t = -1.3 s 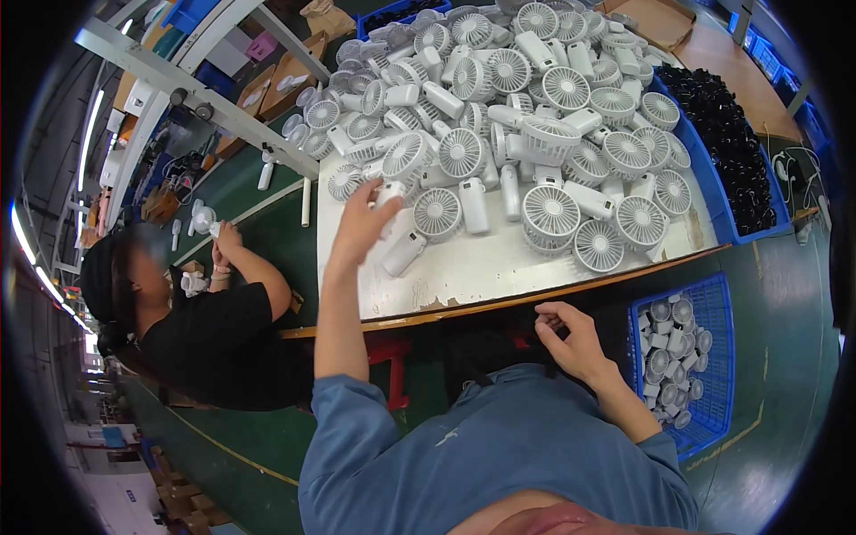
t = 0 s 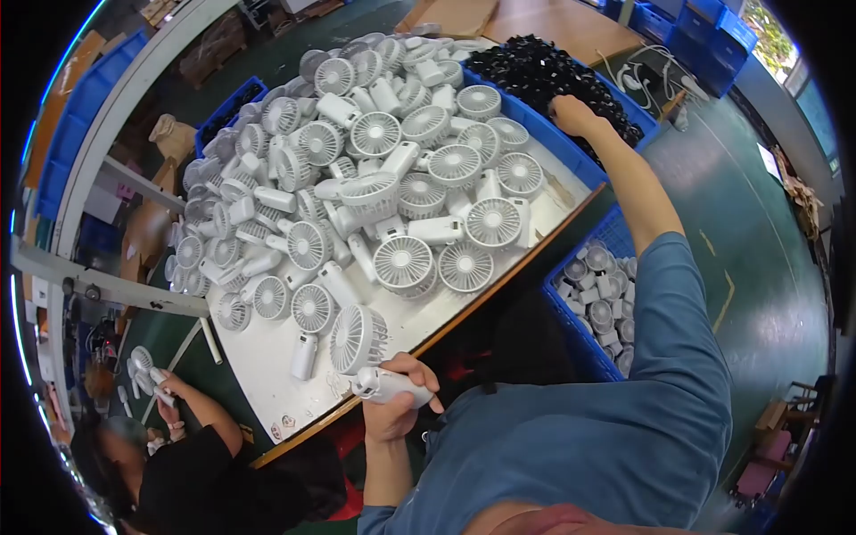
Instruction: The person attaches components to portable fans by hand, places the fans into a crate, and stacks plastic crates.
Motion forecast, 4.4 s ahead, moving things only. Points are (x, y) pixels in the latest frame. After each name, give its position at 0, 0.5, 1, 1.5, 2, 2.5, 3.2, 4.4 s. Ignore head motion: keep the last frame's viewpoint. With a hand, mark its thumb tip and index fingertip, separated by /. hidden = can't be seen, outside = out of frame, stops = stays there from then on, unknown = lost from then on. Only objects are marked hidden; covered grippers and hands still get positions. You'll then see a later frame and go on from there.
white portable fan: (370, 366) (338, 369) (347, 368) (367, 359) (363, 361) (368, 350) (384, 349) (604, 271)
small black component: hidden hidden hidden hidden hidden (549, 84) (440, 345) hidden
left hand: (406, 398)/(413, 363) (390, 386)/(386, 375) (400, 380)/(394, 370) (410, 369)/(406, 358) (411, 369)/(404, 359) (420, 363)/(414, 348) (437, 353)/(425, 333) (328, 336)/(287, 323)
right hand: (556, 113)/(554, 110) (550, 100)/(549, 99) (546, 101)/(549, 102) (557, 105)/(556, 108) (549, 110)/(548, 108) (542, 90)/(551, 93) (457, 364)/(453, 349) (581, 299)/(592, 281)

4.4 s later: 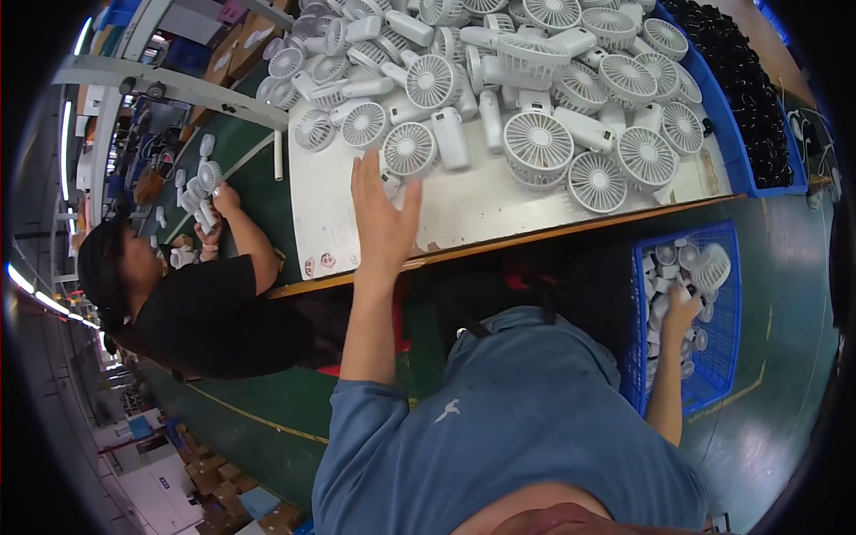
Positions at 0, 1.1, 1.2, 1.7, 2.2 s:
white portable fan: (403, 160) (536, 242) (517, 234) (479, 228) (487, 226)
small black component: (738, 138) (738, 138) (730, 144) (669, 184) (565, 244)
left hand: (420, 184)/(377, 152) (540, 278)/(569, 246) (540, 296)/(554, 258) (525, 288)/(528, 262) (540, 258)/(541, 231)
right hand: (671, 286)/(686, 276) (627, 240)/(623, 229) (701, 152)/(692, 138) (718, 131)/(714, 114) (573, 270)/(564, 243)

